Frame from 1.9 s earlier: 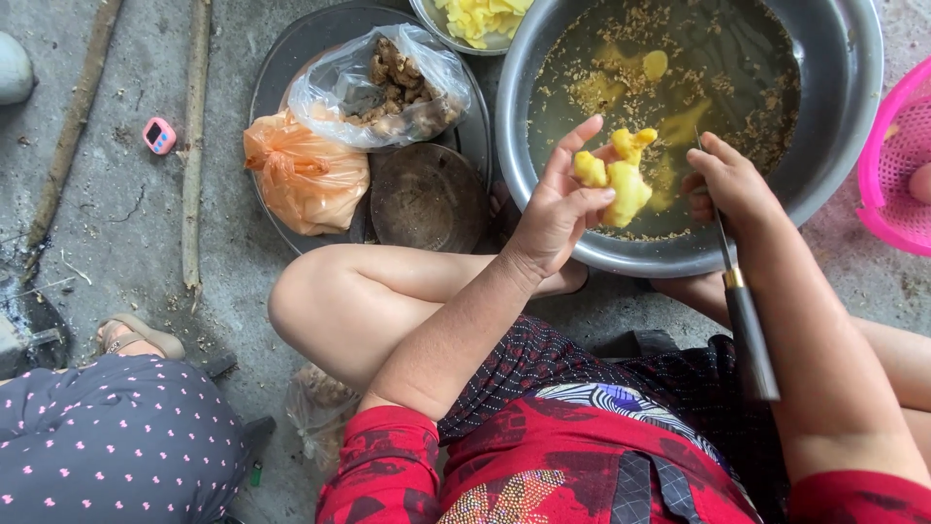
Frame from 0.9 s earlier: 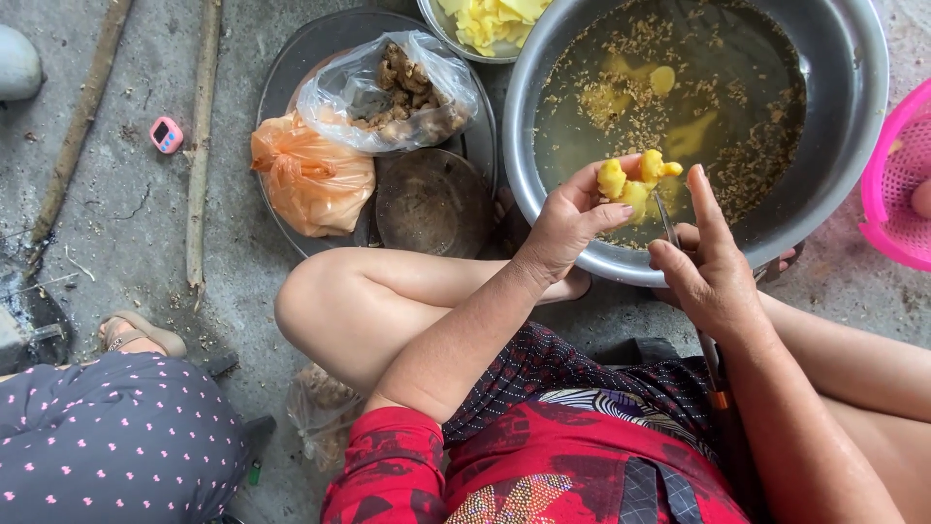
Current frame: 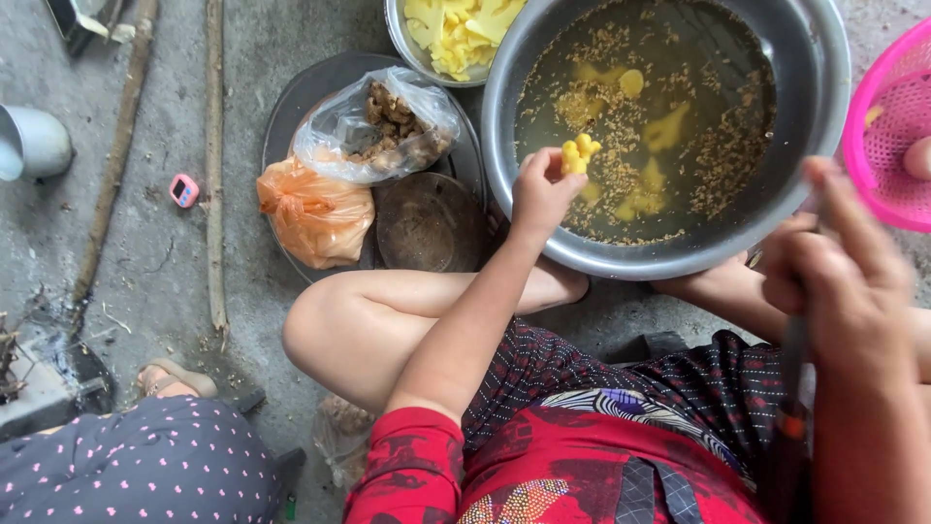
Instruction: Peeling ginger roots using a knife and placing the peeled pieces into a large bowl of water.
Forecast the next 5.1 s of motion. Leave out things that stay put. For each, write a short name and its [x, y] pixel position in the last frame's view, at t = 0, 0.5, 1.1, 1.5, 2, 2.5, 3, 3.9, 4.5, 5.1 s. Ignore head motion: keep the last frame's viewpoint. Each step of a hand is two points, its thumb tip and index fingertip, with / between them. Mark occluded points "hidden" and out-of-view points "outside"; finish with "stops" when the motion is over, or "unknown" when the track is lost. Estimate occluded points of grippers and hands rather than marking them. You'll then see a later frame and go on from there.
knife with dark handle: [794, 364] [854, 433] [896, 434] [860, 473] [786, 451] [821, 384] [816, 353] [737, 365] [758, 360] [749, 378]
knobby peeled ginger root: [579, 153] [652, 103] [640, 139] [633, 162] [622, 195] [663, 181] [710, 164] [686, 206] [675, 215] [669, 209]
left hand: [581, 182]/[571, 160] [639, 99]/[639, 104] [648, 179]/[647, 175] [615, 201]/[610, 195] [625, 199]/[621, 200] [655, 146]/[674, 158] [706, 186]/[711, 193] [663, 234]/[683, 188] [670, 227]/[673, 198] [651, 218]/[665, 190]
right hand: [772, 263]/[825, 162] [873, 368]/[889, 275] [896, 450]/[895, 338] [856, 434]/[841, 332] [763, 342]/[745, 269] [756, 242]/[747, 270] [790, 223]/[774, 255] [693, 261]/[724, 181] [719, 254]/[719, 190] [697, 272]/[709, 199]

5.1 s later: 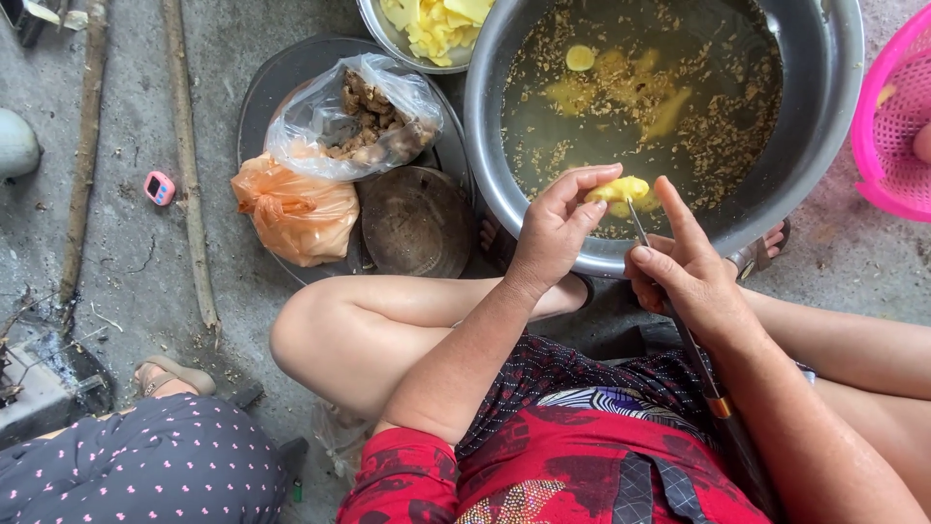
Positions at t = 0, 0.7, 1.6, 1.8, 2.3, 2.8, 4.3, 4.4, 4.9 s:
knobby peeled ginger root: [620, 192] [620, 201] [605, 211] [605, 213] [605, 221] [603, 219] [599, 213] stops
left hand: [603, 202]/[615, 173] [609, 219]/[603, 183] [613, 219]/[609, 198] [610, 221]/[608, 202] [614, 228]/[606, 209] [614, 229]/[605, 206] stops
right hand: [647, 254]/[660, 180] [637, 261]/[658, 183] [628, 269]/[643, 199] [626, 268]/[637, 201] [623, 267]/[634, 209] [623, 266]/[631, 208] [627, 264]/[634, 199] stops

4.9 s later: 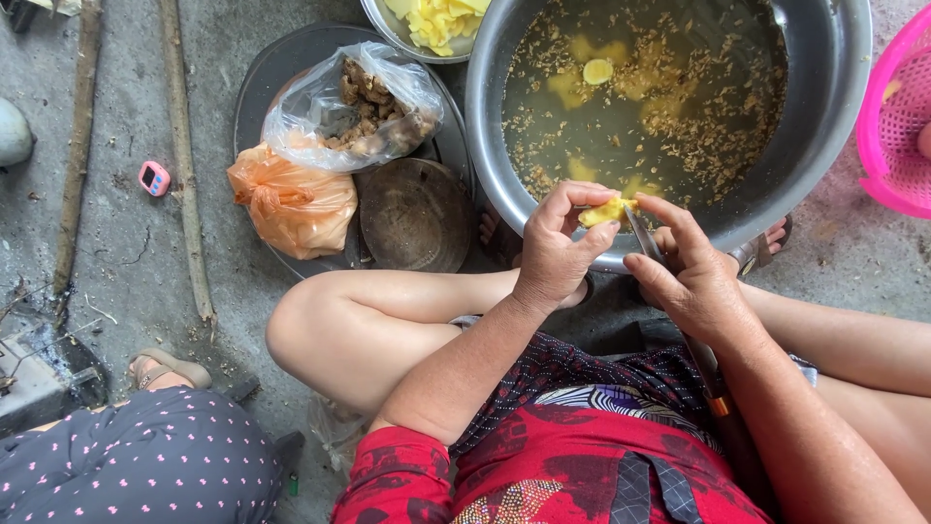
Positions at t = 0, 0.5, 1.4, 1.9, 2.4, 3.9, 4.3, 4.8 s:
knife with dark handle: [701, 357] [701, 357] [700, 355] [697, 356] [698, 358] [724, 350] [746, 349] [742, 353]
knobby peeled ginger root: [605, 211] [605, 213] [604, 192] [599, 200] [602, 197] [558, 155] [571, 148] [587, 141]
left hand: [620, 225]/[610, 201] [618, 226]/[610, 201] [602, 203]/[593, 177] [608, 213]/[601, 186] [604, 210]/[595, 185] [561, 162]/[562, 138] [590, 135]/[589, 138] [582, 201]/[573, 192]
right hand: [630, 268]/[641, 199] [627, 263]/[638, 206] [630, 266]/[647, 192] [626, 266]/[634, 197] [626, 268]/[640, 194] [676, 252]/[713, 171] [706, 249]/[744, 175] [697, 253]/[730, 179]

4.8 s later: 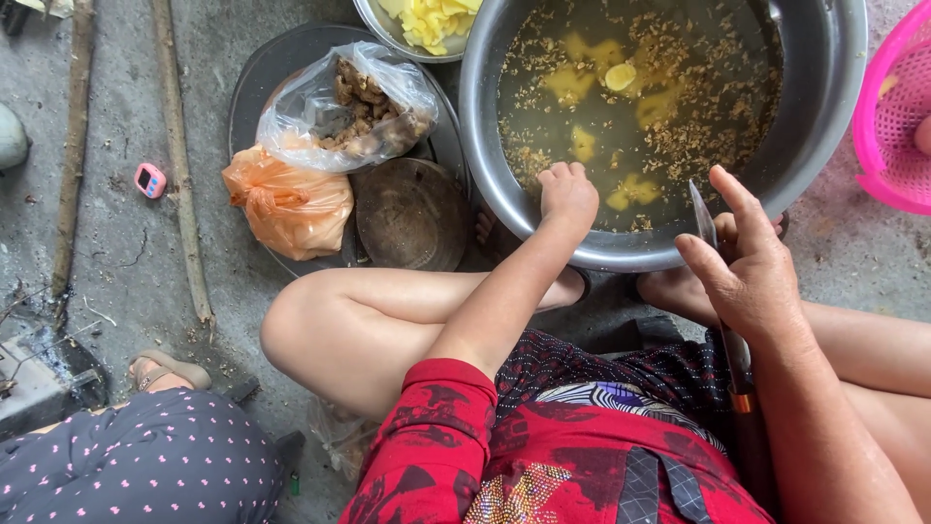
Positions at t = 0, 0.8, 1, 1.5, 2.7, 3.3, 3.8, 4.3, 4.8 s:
knife with dark handle: [735, 349] [727, 354] [720, 352] [675, 351] [683, 348] stops
small yellow ginger piece: hidden [588, 187] [584, 159] [593, 203] [567, 184] [576, 188] [583, 191] [574, 186] [583, 197]
left hand: [577, 197]/[568, 188] [586, 176]/[594, 173] [590, 168]/[592, 135] [600, 229]/[599, 176] [571, 191]/[580, 158] [580, 188]/[579, 162] [584, 191]/[581, 169] [590, 189]/[576, 172] [592, 198]/[591, 185]
right hand: [689, 249]/[722, 174] [680, 253]/[708, 179] [674, 253]/[698, 177] [620, 255]/[631, 176] [624, 261]/[627, 190] [607, 269]/[611, 200] [613, 261]/[616, 199] [611, 268]/[617, 196] [610, 270]/[616, 198]

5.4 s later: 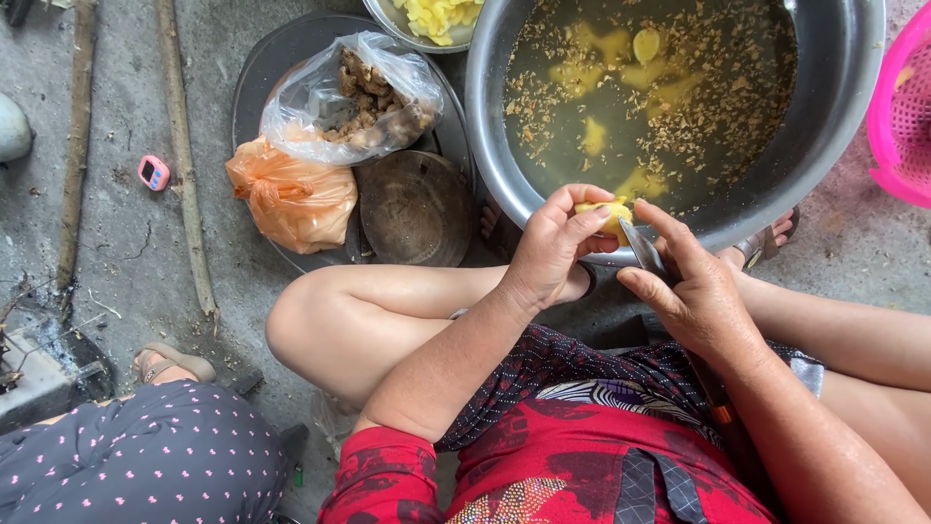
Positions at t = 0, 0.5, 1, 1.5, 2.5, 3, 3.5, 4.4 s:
small yellow ginger piece: [607, 217] [616, 212] [604, 211] [612, 225] [607, 230] [607, 224] [623, 240] [605, 216]
left hand: [607, 207]/[608, 195] [613, 221]/[616, 199] [604, 208]/[609, 191] [609, 214]/[616, 201] [606, 218]/[614, 204] [601, 213]/[607, 199] [614, 226]/[624, 215] [597, 216]/[606, 188]
right hand: [622, 280]/[637, 209] [636, 276]/[650, 211] [616, 287]/[631, 209] [613, 282]/[635, 219] [615, 281]/[631, 224] [616, 278]/[628, 219] [617, 280]/[637, 231] [614, 290]/[658, 201]

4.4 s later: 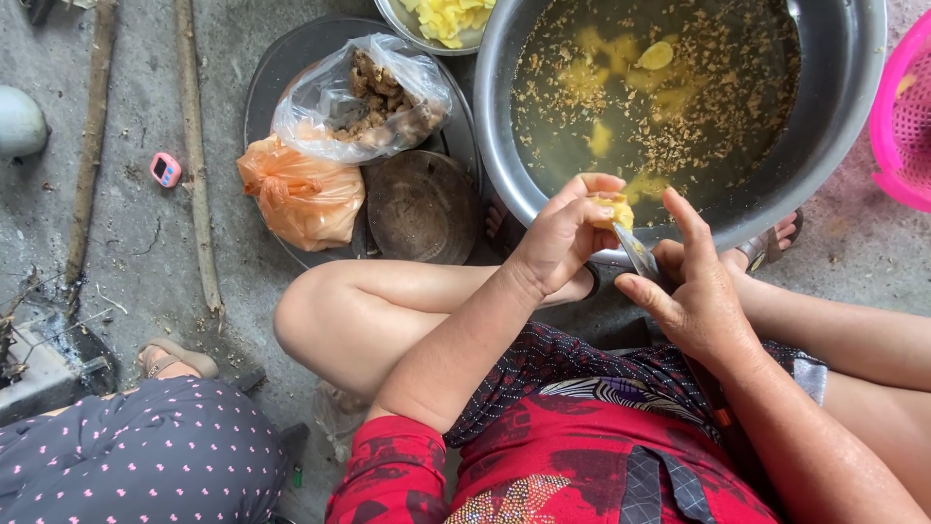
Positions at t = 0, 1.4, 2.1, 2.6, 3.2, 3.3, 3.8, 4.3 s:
small yellow ginger piece: [615, 211] [632, 207] [632, 220] [634, 223] [634, 226] [637, 229] [633, 224] [637, 240]
left hand: [608, 210]/[617, 183] [636, 236]/[634, 192] [631, 248]/[633, 213] [631, 249]/[638, 215] [637, 250]/[637, 218] [640, 254]/[638, 221] [633, 247]/[637, 214] [648, 262]/[640, 229]
right hand: [624, 285]/[669, 197] [644, 280]/[673, 195] [641, 282]/[672, 200] [646, 277]/[669, 207] stops

